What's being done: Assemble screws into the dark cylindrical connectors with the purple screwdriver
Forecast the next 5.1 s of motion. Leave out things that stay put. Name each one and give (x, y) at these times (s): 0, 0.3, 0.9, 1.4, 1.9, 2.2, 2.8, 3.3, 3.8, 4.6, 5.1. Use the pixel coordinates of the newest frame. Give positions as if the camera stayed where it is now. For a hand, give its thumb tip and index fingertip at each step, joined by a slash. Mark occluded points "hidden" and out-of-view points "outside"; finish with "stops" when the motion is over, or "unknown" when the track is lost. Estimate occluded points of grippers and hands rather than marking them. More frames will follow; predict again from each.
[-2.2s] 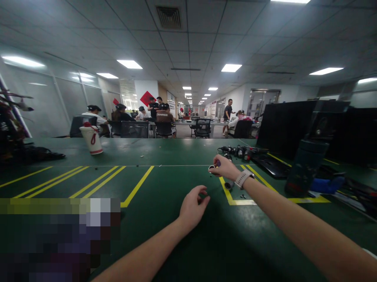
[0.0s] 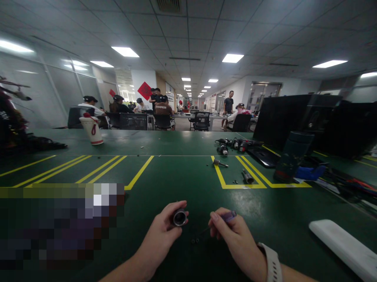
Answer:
purple screwdriver: (223, 220) (232, 207) (204, 165) (204, 215) (244, 215) (233, 231) (225, 231) (235, 242) (219, 278) (237, 247) (232, 239)
dark cylindrical connector: (180, 218) (187, 224) (184, 220) (177, 212) (183, 217) (185, 222) (189, 224) (187, 229) (187, 236) (182, 228) (182, 230)
small black screw: (207, 165) (207, 165) (207, 165) (207, 165) (207, 165) (207, 165) (207, 242) (192, 229) hidden hidden hidden
small black screw: (197, 240) (197, 240) (197, 240) (197, 240) (197, 240) (197, 240) (197, 240) (197, 240) (197, 240) (197, 240) (206, 248)
left hand: (179, 231)/(188, 204) (181, 235)/(195, 211) (182, 231)/(192, 208) (180, 221)/(183, 201) (183, 226)/(186, 204) (185, 231)/(190, 209) (191, 232)/(194, 211) (190, 237)/(193, 215) (192, 239)/(195, 224) (187, 230)/(189, 215) (187, 230)/(189, 215)
right hand: (210, 211)/(209, 228) (214, 200)/(217, 218) (201, 161)/(201, 162) (203, 220)/(196, 204) (222, 213)/(222, 228) (214, 226)/(219, 242) (210, 228)/(218, 243) (217, 237)/(214, 244) (209, 268)/(199, 273) (216, 239)/(217, 255) (213, 234)/(219, 252)

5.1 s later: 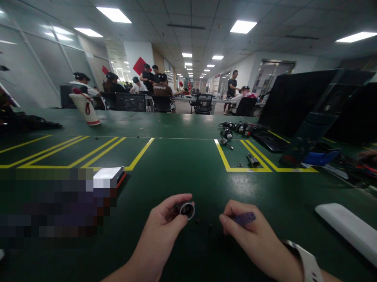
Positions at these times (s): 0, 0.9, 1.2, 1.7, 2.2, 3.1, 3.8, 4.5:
purple screwdriver: (240, 220) (236, 249) (232, 255) (231, 261) (230, 262) (239, 217) (240, 248) (231, 257)
dark cylindrical connector: (187, 211) (192, 215) (193, 220) (192, 221) (192, 223) (187, 206) (194, 212) (192, 218)
small black screw: (197, 221) hidden hidden hidden hidden (210, 237) hidden hidden
left hand: (191, 211)/(193, 196) (194, 216)/(198, 200) (193, 217)/(201, 207) (192, 215)/(202, 207) (193, 216)/(202, 209) (190, 209)/(188, 193) (196, 215)/(197, 200) (195, 215)/(202, 204)
right hand: (220, 215)/(226, 232) (218, 245)/(209, 242) (216, 249)/(209, 250) (218, 247)/(210, 250) (220, 251)/(210, 254) (219, 218)/(225, 231) (220, 239)/(211, 237) (217, 246)/(208, 248)

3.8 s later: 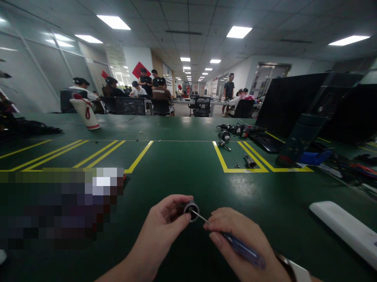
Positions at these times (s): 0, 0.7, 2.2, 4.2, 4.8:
purple screwdriver: (233, 242) (225, 252) (231, 167) hidden (218, 209)
dark cylindrical connector: (191, 211) (189, 217) (228, 159) (229, 155) (229, 155)
dark cylindrical connector: (221, 143) (221, 143) (221, 143) (224, 138) (169, 195)
left hand: (194, 214)/(194, 200) (193, 215)/(199, 204) (199, 237)/(205, 210) (195, 224)/(203, 210) (182, 194)/(184, 187)
right hand: (215, 235)/(205, 233) (212, 242)/(203, 244) (223, 165)/(222, 160) (220, 132)/(220, 129) (203, 211)/(202, 210)

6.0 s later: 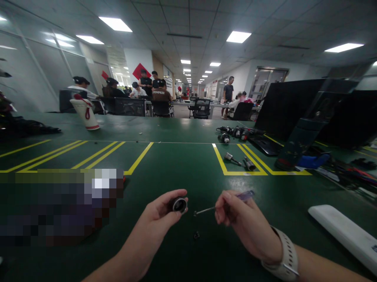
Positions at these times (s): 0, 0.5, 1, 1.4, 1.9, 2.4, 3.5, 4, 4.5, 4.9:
purple screwdriver: (232, 201) (229, 251) (223, 261) (220, 268) (218, 273) (247, 243) (225, 216) (238, 230) (232, 248) (231, 258)
dark cylindrical connector: (179, 205) (184, 212) (183, 216) (183, 217) (184, 218) (181, 217) (190, 228) (189, 220) stops
small black screw: (197, 234) (197, 234) (197, 234) (197, 234) (197, 234) (197, 234) hidden (194, 220) hidden hidden
left hand: (182, 210)/(185, 193) (189, 216)/(194, 202) (187, 215)/(193, 203) (187, 216)/(195, 204) (188, 217)/(196, 205) (186, 214)/(193, 203) (194, 226)/(201, 216) (193, 220)/(191, 207) (193, 220)/(194, 212) (191, 219)/(194, 211)
right hand: (221, 194)/(217, 211) (211, 241)/(198, 242) (207, 248)/(194, 250) (206, 249)/(193, 252) (204, 251)/(191, 255) (218, 229)/(213, 250) (204, 212)/(207, 232) (218, 220)/(212, 240) (212, 233)/(204, 248) (211, 242)/(201, 254)

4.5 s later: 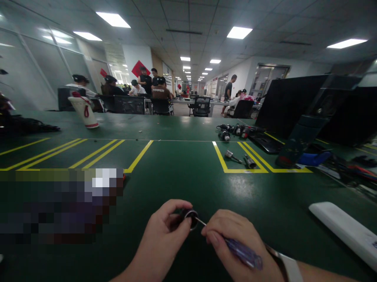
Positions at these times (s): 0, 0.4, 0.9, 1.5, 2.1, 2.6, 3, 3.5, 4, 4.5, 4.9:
purple screwdriver: (233, 246) (232, 256) (231, 259) (224, 265) (224, 263) (226, 251) (227, 252) (225, 257) (223, 258) (220, 267) (220, 270)
left hand: (194, 217)/(195, 209) (191, 217)/(194, 209) (191, 219)/(194, 206) (191, 222)/(197, 203) (193, 219)/(195, 203) (192, 219)/(194, 203) (190, 217)/(192, 204) (190, 218)/(191, 205) (189, 217)/(191, 201) (191, 215)/(192, 205) (190, 216)/(193, 206)
right hand: (212, 231)/(204, 246) (212, 239)/(201, 252) (214, 241)/(202, 253) (207, 241)/(199, 253) (207, 239)/(199, 249) (209, 238)/(199, 248) (209, 240)/(198, 250) (206, 245)/(197, 255) (206, 244)/(195, 251) (205, 246)/(194, 249) (206, 250)/(196, 256)

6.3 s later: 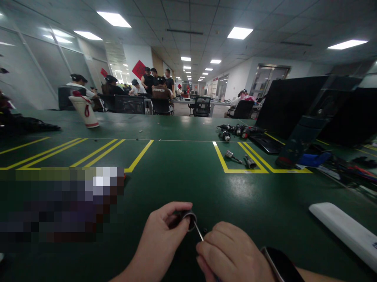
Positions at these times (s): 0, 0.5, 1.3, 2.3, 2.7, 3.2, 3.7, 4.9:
purple screwdriver: (212, 266) (248, 239) (229, 204) (233, 242) (231, 260) (228, 268) stops
dark cylindrical connector: (188, 221) (186, 217) (187, 213) (191, 219) (188, 222) stops
left hand: (193, 216)/(195, 206) (191, 215)/(192, 204) (190, 216)/(189, 200) (193, 217)/(198, 205) stops
right hand: (205, 250)/(197, 258) (217, 225)/(215, 247) (211, 203)/(214, 220) (211, 229)/(205, 246) (212, 245)/(201, 255) (210, 247)/(199, 257) (209, 247)/(198, 259) (211, 245)/(200, 256)

